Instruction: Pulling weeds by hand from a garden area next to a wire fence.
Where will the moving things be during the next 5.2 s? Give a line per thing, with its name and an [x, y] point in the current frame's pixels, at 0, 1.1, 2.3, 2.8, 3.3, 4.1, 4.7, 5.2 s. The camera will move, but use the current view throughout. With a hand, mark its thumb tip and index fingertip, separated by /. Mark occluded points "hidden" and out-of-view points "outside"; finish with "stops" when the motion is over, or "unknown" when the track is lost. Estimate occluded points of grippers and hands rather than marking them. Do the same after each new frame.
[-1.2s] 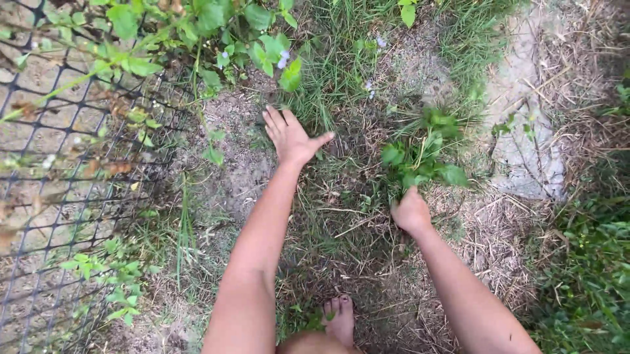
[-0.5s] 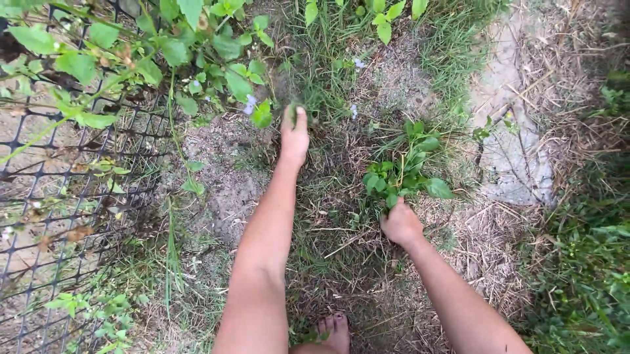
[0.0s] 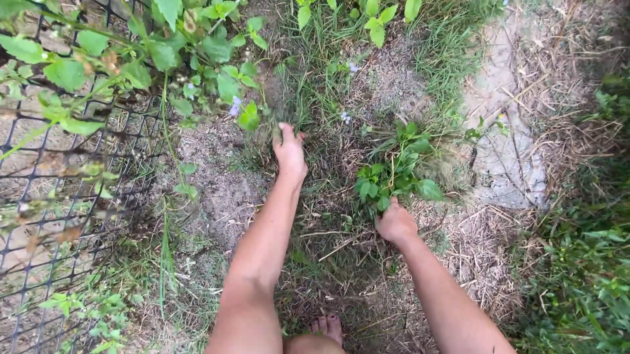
tall weed with purple flowers: [172, 71] [172, 71] [172, 71] [166, 36] [164, 119] [86, 68] [131, 80] [126, 62]
small tuft of grass: [287, 120] [258, 160] [216, 203] hidden hidden hidden hidden hidden
left hand: [281, 123]/[289, 124] [287, 169]/[235, 151] [247, 195]/[229, 187] [225, 36]/[199, 44] [214, 137]/[232, 151] [120, 50]/[96, 58] [179, 90]/[166, 98] [155, 67]/[145, 68]
right hand: [379, 217]/[398, 195] [379, 220]/[396, 202] [378, 221]/[395, 205] [379, 217]/[395, 203] [376, 220]/[391, 205] [377, 221]/[394, 210] stops

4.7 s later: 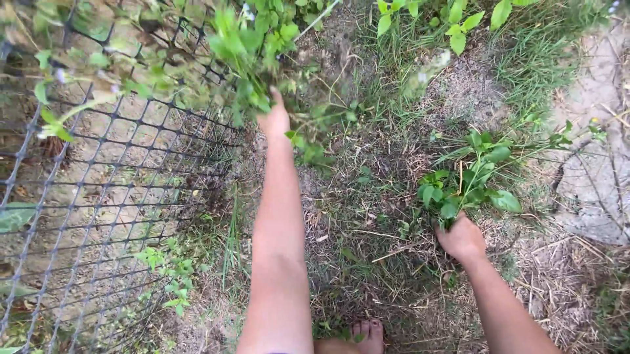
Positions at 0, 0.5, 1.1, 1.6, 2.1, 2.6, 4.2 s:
bunch of leafy green weeds: [467, 177] [467, 177] [471, 178] [471, 178] [472, 177] [499, 251] hidden
tall weed with purple flowers: [236, 69] [233, 55] [231, 59] [228, 82] [273, 158] [450, 247] hidden
left hand: [270, 81]/[256, 88] [252, 61]/[243, 63] [252, 64]/[237, 71] [248, 86]/[236, 92] [305, 195]/[305, 195] [440, 295]/[437, 291] [453, 204]/[428, 158]
right hand: [433, 222]/[457, 220] [434, 221]/[457, 219] [436, 223]/[458, 219] [436, 221]/[457, 218] [442, 227]/[460, 219] [458, 299]/[462, 251] outside

